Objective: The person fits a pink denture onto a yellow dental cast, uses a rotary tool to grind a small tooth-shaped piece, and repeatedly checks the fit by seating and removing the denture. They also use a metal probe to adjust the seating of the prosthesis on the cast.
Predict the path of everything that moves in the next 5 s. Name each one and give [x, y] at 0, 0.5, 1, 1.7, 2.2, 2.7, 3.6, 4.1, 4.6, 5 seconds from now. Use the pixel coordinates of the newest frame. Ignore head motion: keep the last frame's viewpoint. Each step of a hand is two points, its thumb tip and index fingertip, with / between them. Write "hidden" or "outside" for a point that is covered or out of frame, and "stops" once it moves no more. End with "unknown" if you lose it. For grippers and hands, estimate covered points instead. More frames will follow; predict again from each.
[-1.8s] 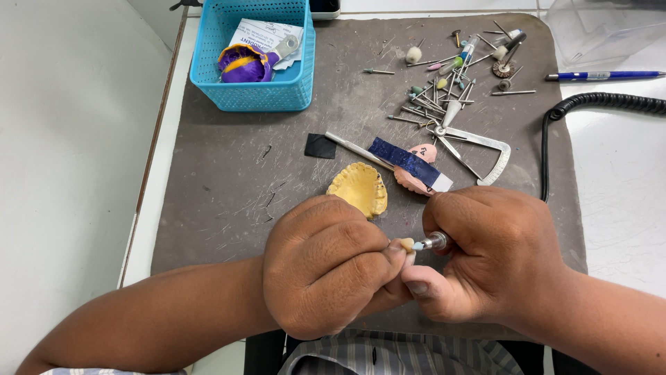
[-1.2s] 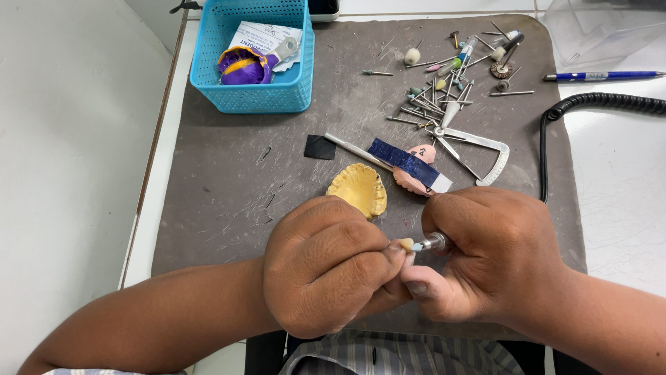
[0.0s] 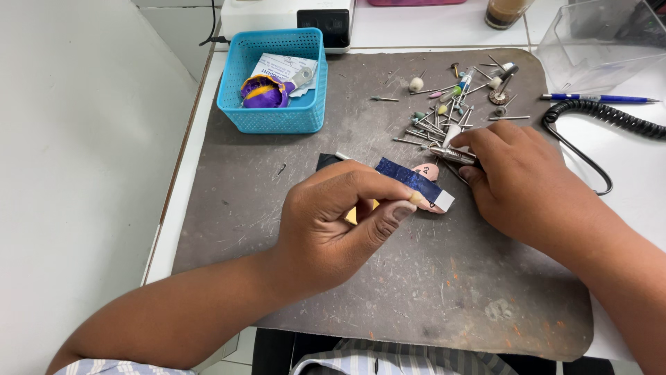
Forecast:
yellow dental cast: [356, 214] [356, 214] [373, 209] [398, 210] [403, 217] [401, 216] [416, 245] [421, 243] [421, 247] [423, 228]
small tooth-shaped crown: [415, 198] [425, 207] [452, 174] [419, 201] [422, 204] [420, 204] [419, 257] [415, 233] [411, 213] [420, 198]
black corded rotary handpiece: [470, 159] [509, 174] stops
left hand: [408, 214]/[408, 207] [411, 219]/[416, 209] [371, 201]/[366, 173] [400, 210]/[374, 203] [403, 210]/[379, 203] [396, 212]/[377, 202] [414, 272]/[429, 234] [415, 259]/[418, 226] [402, 227]/[408, 208] [397, 205]/[414, 186]
right hand: [465, 171]/[458, 140] [422, 231]/[430, 195] [452, 183]/[463, 172] [415, 208]/[422, 189] [417, 215]/[434, 194] [411, 213]/[432, 206] [426, 269]/[468, 251] [429, 251]/[463, 220] [448, 224]/[454, 215] [455, 212]/[466, 211]

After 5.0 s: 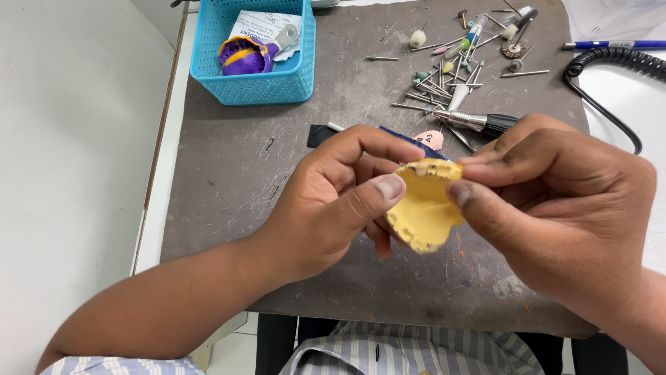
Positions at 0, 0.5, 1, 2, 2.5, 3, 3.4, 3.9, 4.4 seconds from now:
yellow dental cast: [425, 205] [387, 138] [371, 177] [400, 172] [450, 52] [446, 64] [450, 66] [455, 69] [450, 92]
pink dental cast: [429, 141] [429, 141] [429, 141] [465, 118] outside [454, 36] [458, 46] [456, 23] [452, 66]
small tooth-shaped crown: [420, 170] [379, 109] hidden hidden hidden hidden hidden hidden hidden
blue articulating paper strip: [416, 146] [429, 160] [491, 117] [477, 113] stops
left hand: [393, 179]/[414, 156] [344, 115]/[399, 99] [382, 158]/[405, 152] [367, 160]/[423, 133] [422, 33]/outside [416, 63]/[467, 29] [423, 72]/[473, 31] [429, 66]/[476, 27] [488, 141]/[475, 45]
right hand: [462, 184]/[476, 182] [445, 181]/[451, 135] [511, 154]/[522, 120] [462, 160]/[478, 71] [511, 107]/outside [463, 133]/[497, 29] [461, 138]/[496, 42] [454, 140]/[494, 45] [463, 146]/[496, 79]

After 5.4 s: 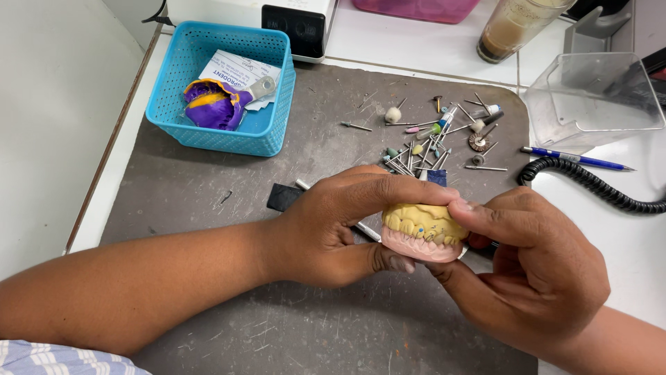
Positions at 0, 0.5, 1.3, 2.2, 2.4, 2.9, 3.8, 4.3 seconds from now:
yellow dental cast: [424, 222] [425, 210] [445, 253] [450, 275] [467, 339] outside [456, 314] [458, 354]
pink dental cast: [420, 247] [422, 239] [417, 266] [439, 237] [450, 299] [447, 336] [438, 282] [439, 309]
small tooth-shaped crown: [439, 239] [443, 221] [440, 248] hidden hidden hidden hidden hidden
left hand: [411, 280]/[438, 200] [411, 272]/[442, 199] [396, 255]/[444, 237] [419, 326]/[420, 168] [417, 342]/[437, 281] [413, 374]/[434, 325] [426, 313]/[428, 278] [426, 349]/[428, 305]
right hand: [427, 254]/[463, 201] [427, 270]/[457, 199] [425, 319]/[466, 235] [460, 260]/[466, 210] [456, 315]/[472, 246] [450, 348]/[468, 275] [462, 370]/[475, 227] [437, 318]/[478, 247]

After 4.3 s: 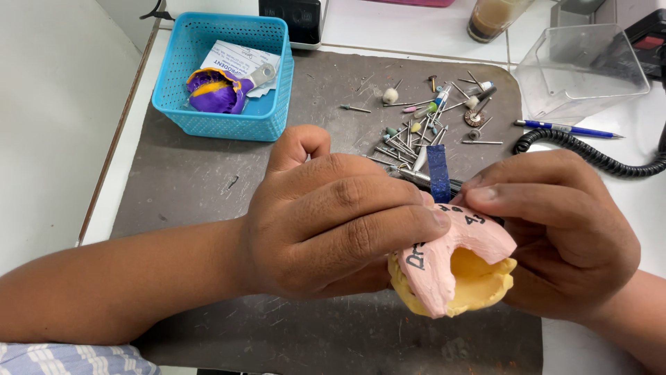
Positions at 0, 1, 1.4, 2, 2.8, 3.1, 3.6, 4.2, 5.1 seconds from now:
yellow dental cast: [466, 281] [456, 262] [457, 255] [434, 235] [445, 250] [448, 252] [450, 255] [415, 190] [429, 196]
pink dental cast: [447, 245] [446, 225] [445, 225] [429, 220] [436, 220] [445, 227] [442, 223] [435, 223] [425, 224]
left hand: [437, 279]/[438, 229] [434, 289]/[445, 240] [431, 284]/[443, 237] [424, 268]/[436, 213] [421, 273]/[427, 234] [418, 265]/[426, 228] [415, 262]/[433, 204] [402, 175]/[398, 206] [417, 250]/[429, 175]
right hand: [445, 261]/[480, 188] [445, 255]/[480, 201] [443, 242]/[466, 188] [432, 233]/[453, 176] [429, 263]/[450, 190] [435, 266]/[456, 191] [434, 282]/[460, 192] [418, 218]/[437, 192] [439, 253]/[455, 178]

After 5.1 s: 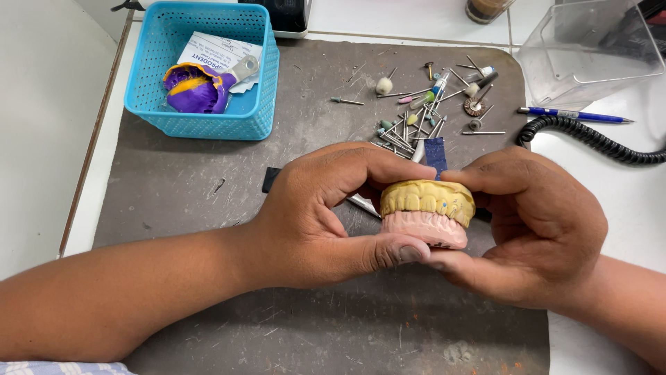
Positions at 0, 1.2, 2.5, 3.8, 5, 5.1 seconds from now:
pink dental cast: [424, 230] [440, 238] hidden hidden hidden hidden
left hand: [415, 263]/[427, 176] [424, 288]/[437, 166] unknown
right hand: [440, 260]/[456, 177] [457, 264]/[467, 183] unknown

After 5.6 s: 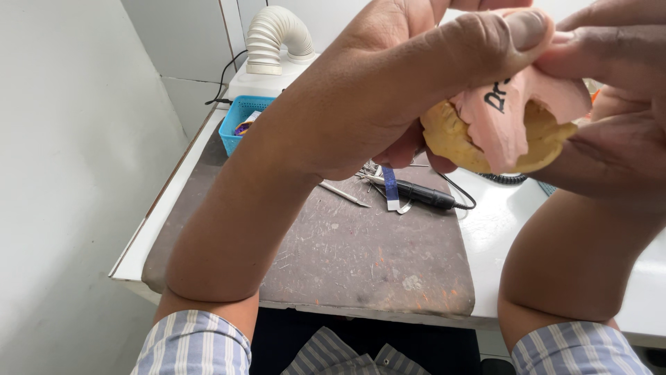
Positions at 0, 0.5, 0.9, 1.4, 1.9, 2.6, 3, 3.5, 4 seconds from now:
yellow dental cast: [499, 141] [523, 191] [504, 217] [550, 274] [577, 222] [619, 109] [589, 54] [608, 69] [619, 62]
pink dental cast: [508, 109] [540, 163] [520, 201] [539, 254] [610, 160] [567, 160] [580, 119] [608, 146] [590, 146]
small tooth-shaped crown: hidden hidden hidden hidden hidden hidden [650, 75] [645, 100] [647, 112]
left hand: [508, 31]/[505, 101] [469, 219]/[486, 132] [444, 203]/[462, 137] [437, 207]/[457, 178] [452, 176]/[474, 203] [478, 182]/[558, 144] [553, 185]/[593, 14] [597, 182]/[577, 22] [563, 124]/[538, 57]
right hand: [523, 139]/[536, 38] [551, 150]/[565, 45] [540, 163]/[552, 64] [548, 186]/[549, 92] [579, 157]/[568, 70] [583, 183]/[662, 52] [562, 171]/outside [512, 164]/outside [501, 162]/[661, 86]

